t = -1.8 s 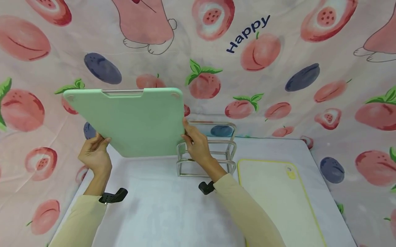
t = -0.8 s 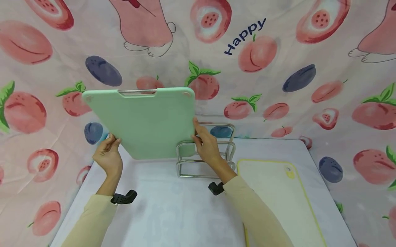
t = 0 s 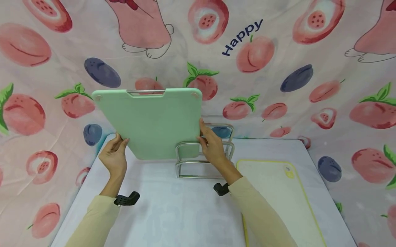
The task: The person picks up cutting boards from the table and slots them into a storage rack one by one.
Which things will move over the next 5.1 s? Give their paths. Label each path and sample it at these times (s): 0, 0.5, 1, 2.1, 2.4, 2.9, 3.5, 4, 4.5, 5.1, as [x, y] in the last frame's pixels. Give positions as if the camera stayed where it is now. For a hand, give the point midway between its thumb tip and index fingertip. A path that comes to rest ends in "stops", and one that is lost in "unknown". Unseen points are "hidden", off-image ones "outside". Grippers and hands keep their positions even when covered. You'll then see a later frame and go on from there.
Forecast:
green cutting board: [158, 124] [160, 125] [165, 124] [173, 123] [174, 123] [180, 123] [181, 121] [186, 121] [190, 121] [198, 122]
left hand: [126, 136] [128, 136] [132, 136] [140, 135] [141, 135] [146, 134] [149, 133] [154, 133] [158, 134] [164, 133]
right hand: [200, 129] [201, 129] [206, 129] [214, 130] [215, 129] [220, 129] [222, 128] [226, 128] [231, 128] [237, 128]

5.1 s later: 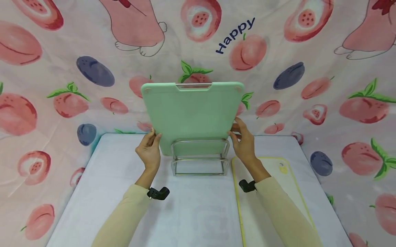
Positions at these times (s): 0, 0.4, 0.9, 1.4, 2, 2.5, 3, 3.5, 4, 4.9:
green cutting board: [193, 120] [197, 120] [202, 121] [202, 121] [208, 118] [203, 117] stops
left hand: [159, 132] [163, 131] [168, 131] unknown
right hand: [231, 126] [235, 125] [240, 127] [246, 127] [247, 127] [239, 124] [234, 126] [232, 124] [235, 121] [237, 122]

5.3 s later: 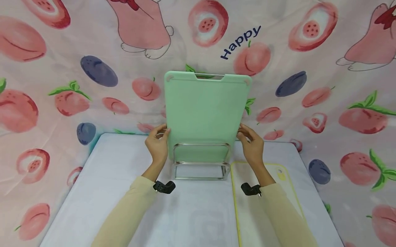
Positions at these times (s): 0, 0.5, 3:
left hand: [169, 127] [170, 130] [243, 219]
right hand: [240, 129] [245, 135] [307, 222]

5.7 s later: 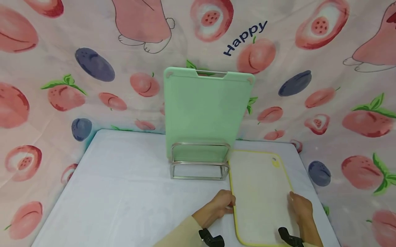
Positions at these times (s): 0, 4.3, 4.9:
white cutting board with yellow rim: [261, 195] [294, 169] [296, 168]
left hand: [234, 201] [243, 178] [244, 176]

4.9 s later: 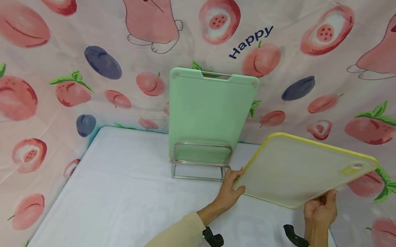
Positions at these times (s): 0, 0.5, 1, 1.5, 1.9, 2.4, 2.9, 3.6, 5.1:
white cutting board with yellow rim: [297, 172] [299, 177] [301, 178] [307, 177] [306, 169] [301, 160] [291, 155] [283, 154] [268, 150]
left hand: [246, 178] [249, 173] [250, 173] [252, 170] [248, 162] [244, 155] [235, 153] [231, 154] [219, 151]
right hand: [331, 186] [331, 194] [329, 196] [337, 197] [332, 188] [330, 181] [321, 175] [313, 174] [298, 167]

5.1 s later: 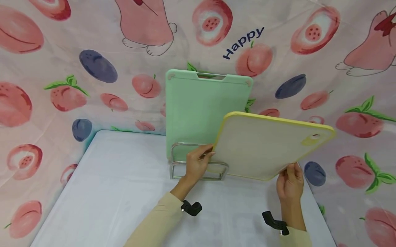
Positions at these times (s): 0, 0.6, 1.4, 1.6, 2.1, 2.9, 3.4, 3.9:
white cutting board with yellow rim: [263, 147] [256, 146] [246, 144] [242, 143] [238, 141] [227, 139] [220, 138] [212, 137]
left hand: [216, 149] [209, 149] [201, 148] [197, 147] [193, 146] [184, 143] [178, 142] [172, 142]
right hand: [292, 162] [287, 161] [277, 159] [274, 158] [269, 157] [261, 154] [254, 153] [249, 152]

